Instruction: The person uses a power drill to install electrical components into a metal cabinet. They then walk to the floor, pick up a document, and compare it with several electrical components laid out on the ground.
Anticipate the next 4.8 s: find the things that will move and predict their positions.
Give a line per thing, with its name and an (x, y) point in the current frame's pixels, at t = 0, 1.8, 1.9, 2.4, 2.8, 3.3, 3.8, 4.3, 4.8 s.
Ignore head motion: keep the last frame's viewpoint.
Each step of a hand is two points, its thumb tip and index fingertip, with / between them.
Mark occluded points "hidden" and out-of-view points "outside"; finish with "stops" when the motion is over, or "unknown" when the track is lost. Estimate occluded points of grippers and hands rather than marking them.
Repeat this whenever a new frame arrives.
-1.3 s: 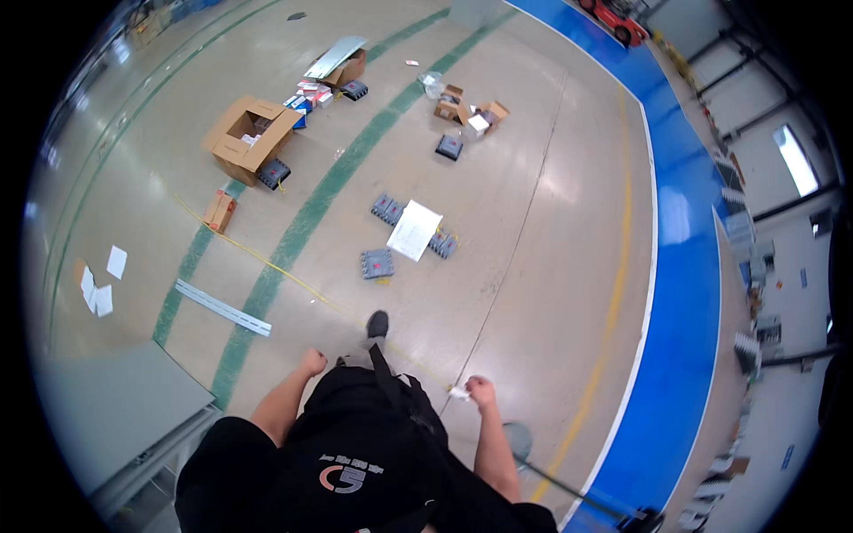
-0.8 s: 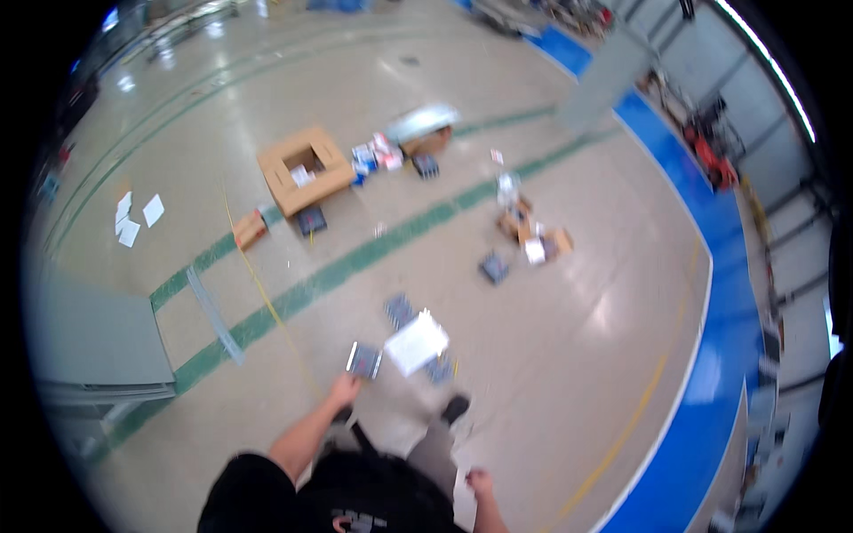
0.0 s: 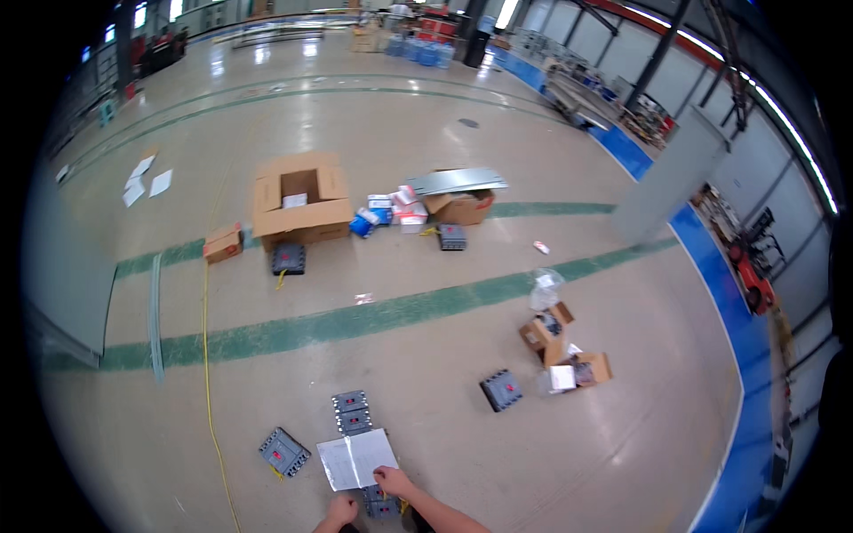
printed paper document: (357, 460) (367, 470) (372, 467) (362, 474) (357, 479) stops
left hand: (355, 503)/(355, 504) (336, 460)/(335, 455) (331, 461)/(333, 459) (329, 470)/(328, 469) (315, 476)/(315, 474) (313, 487)/(315, 484) stops
right hand: (376, 474)/(378, 470) (396, 447)/(393, 443) (396, 443)/(391, 437) (401, 458)/(398, 453) (393, 468)/(391, 466) stops

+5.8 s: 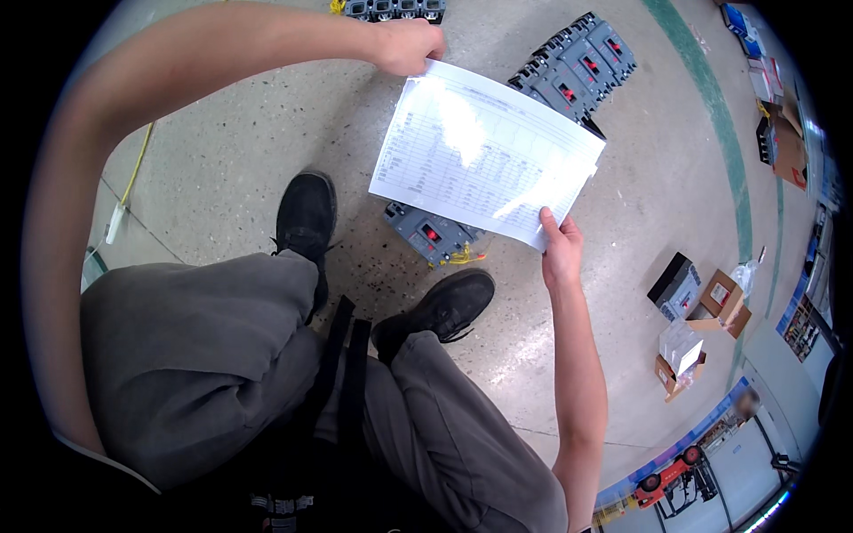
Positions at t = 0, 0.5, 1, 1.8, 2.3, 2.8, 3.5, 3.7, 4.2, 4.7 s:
printed paper document: (484, 153) (484, 154) (482, 155) (508, 151) (686, 38) (588, 3) (646, 143) (629, 191) (626, 171) (676, 178)
row of grey circuit breakers on a mounting plate: (562, 84) (562, 84) (562, 84) (562, 84) (562, 84) (514, 152) (484, 137) (474, 131) (479, 127) (490, 133)
left hand: (417, 63)/(427, 64) (415, 66)/(424, 66) (412, 65)/(423, 65) (432, 60)/(436, 56) (386, 249)/(375, 254) (409, 253)/(414, 252) (359, 73)/(354, 83) (366, 45)/(357, 53) (362, 50)/(354, 56) (364, 55)/(358, 56)

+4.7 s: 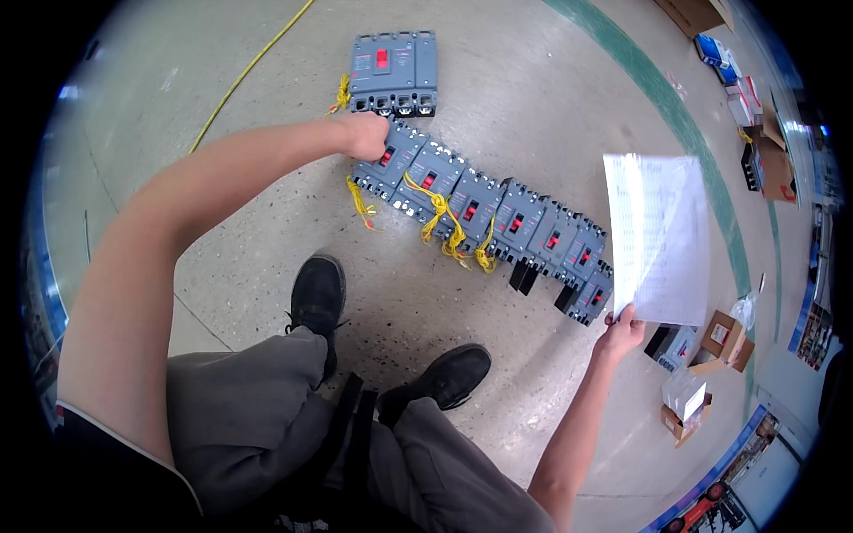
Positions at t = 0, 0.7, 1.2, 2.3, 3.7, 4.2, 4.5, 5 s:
printed paper document: (658, 237) (556, 156) (553, 154) (552, 154) (574, 148) (603, 150) (603, 151) (590, 152)
row of grey circuit breakers on a mounting plate: (485, 213) (478, 211) (474, 211) (475, 210) (473, 206) stops
right hand: (629, 301)/(624, 299) (598, 233)/(596, 225) (595, 234)/(593, 228) (593, 232)/(591, 226) (598, 232)/(597, 223) (605, 234)/(606, 226) stops

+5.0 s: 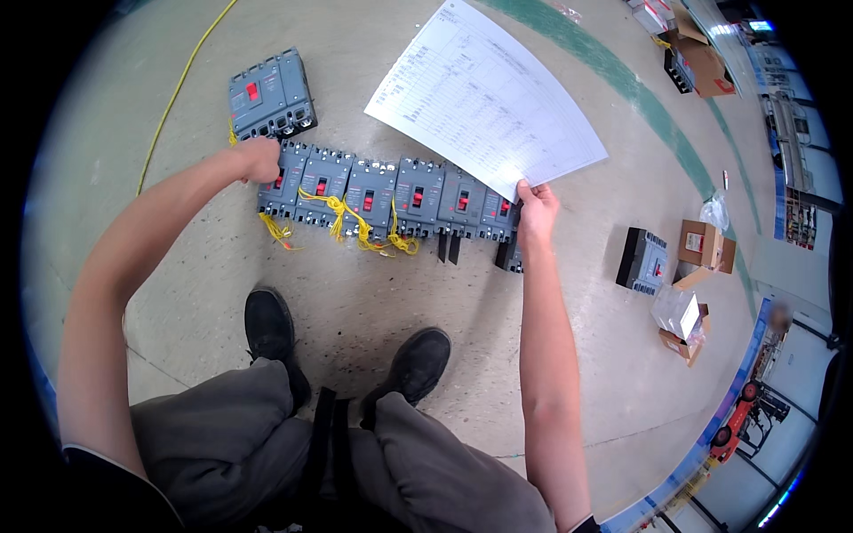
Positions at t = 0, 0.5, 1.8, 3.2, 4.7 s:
printed paper document: (482, 104) (482, 105) (593, 177) (580, 155) (541, 147)
row of grey circuit breakers on a mounting plate: (389, 197) (388, 197) (415, 202) (408, 210) (396, 202)
yellow extension cord with white socket: (179, 83) (179, 83) (179, 83) (179, 83) (201, 113)
left hand: (264, 171)/(256, 171) (262, 171)/(256, 174) (282, 182)/(275, 177) (275, 88)/(272, 87) (162, 198)/(158, 190)
right hand: (520, 182)/(522, 173) (520, 183)/(520, 171) (558, 221)/(558, 214) (565, 205)/(560, 199) (565, 214)/(564, 207)

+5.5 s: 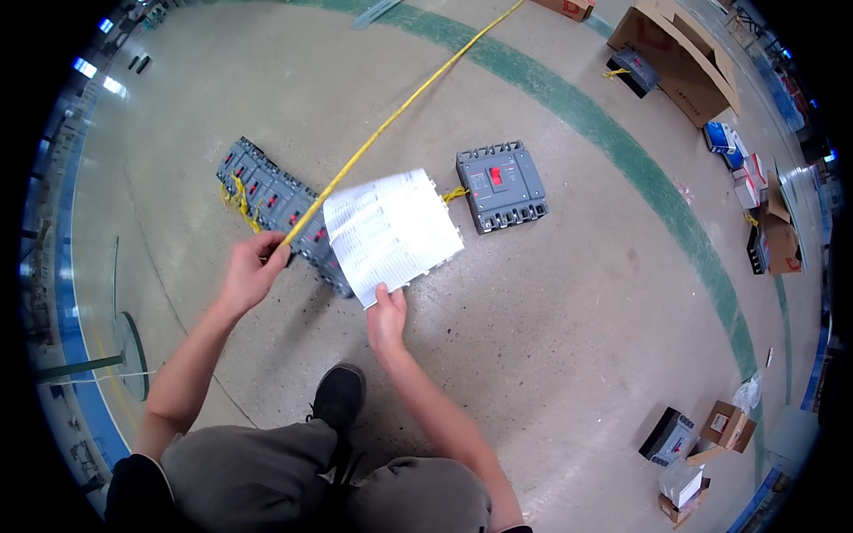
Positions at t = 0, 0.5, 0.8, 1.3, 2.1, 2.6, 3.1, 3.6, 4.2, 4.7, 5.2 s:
printed paper document: (391, 233) (562, 353) (682, 428) hidden outside outside outside (149, 1) (143, 32) (132, 33) (121, 41)
yellow extension cord with white socket: (386, 124) (425, 180) (425, 180) (425, 180) (425, 180) (425, 180) (425, 180) (425, 180) hidden hidden hidden
left hand: (287, 250)/(288, 245) (331, 323)/(333, 313) (236, 429)/(241, 427) (139, 512)/(156, 514) (82, 427)/(91, 435) (36, 257)/(42, 259) (51, 236)/(54, 237) (49, 233)/(52, 231) (62, 148)/(67, 148) (65, 166)/(67, 167) (65, 151)/(69, 150)
right hand: (388, 287)/(388, 274) (565, 423)/(564, 414) (675, 495)/(674, 482) unknown

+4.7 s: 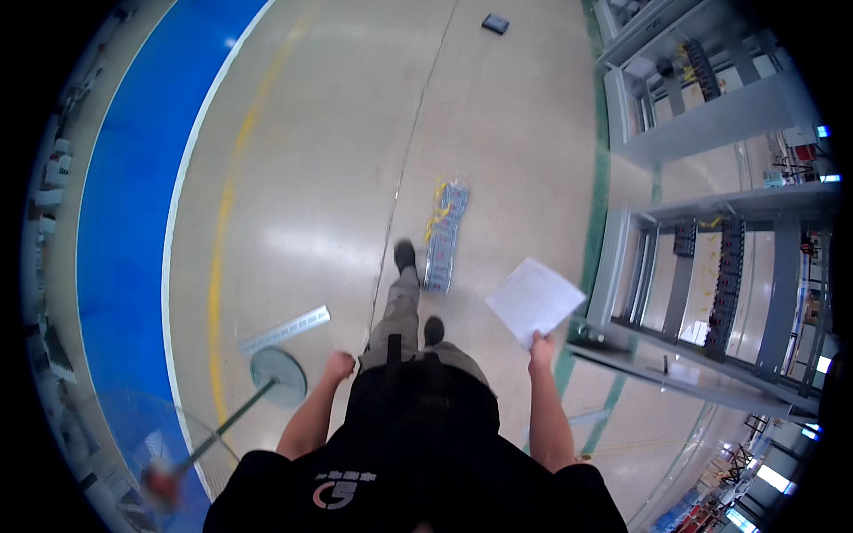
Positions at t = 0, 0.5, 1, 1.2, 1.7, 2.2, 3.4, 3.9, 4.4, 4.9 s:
printed paper document: (534, 301) (530, 254) (537, 199) (551, 199) (585, 103) (575, 63) (630, 32) (621, 32) (615, 17) (611, 3)
left hand: (350, 361)/(352, 365) (339, 263)/(346, 264) (366, 179)/(371, 183) (396, 125)/(400, 129) (426, 78)/(428, 84) (436, 42)/(438, 48) outside/(521, 1) outside outside outside
right hand: (535, 334)/(535, 329) (528, 266)/(527, 264) (541, 227)/(542, 227) (553, 210)/(554, 210) (578, 109)/(577, 113) (579, 72)/(580, 77) (624, 32)/(624, 35) (622, 32)/(622, 37) (616, 18)/(616, 22) (606, 2)/(606, 5)

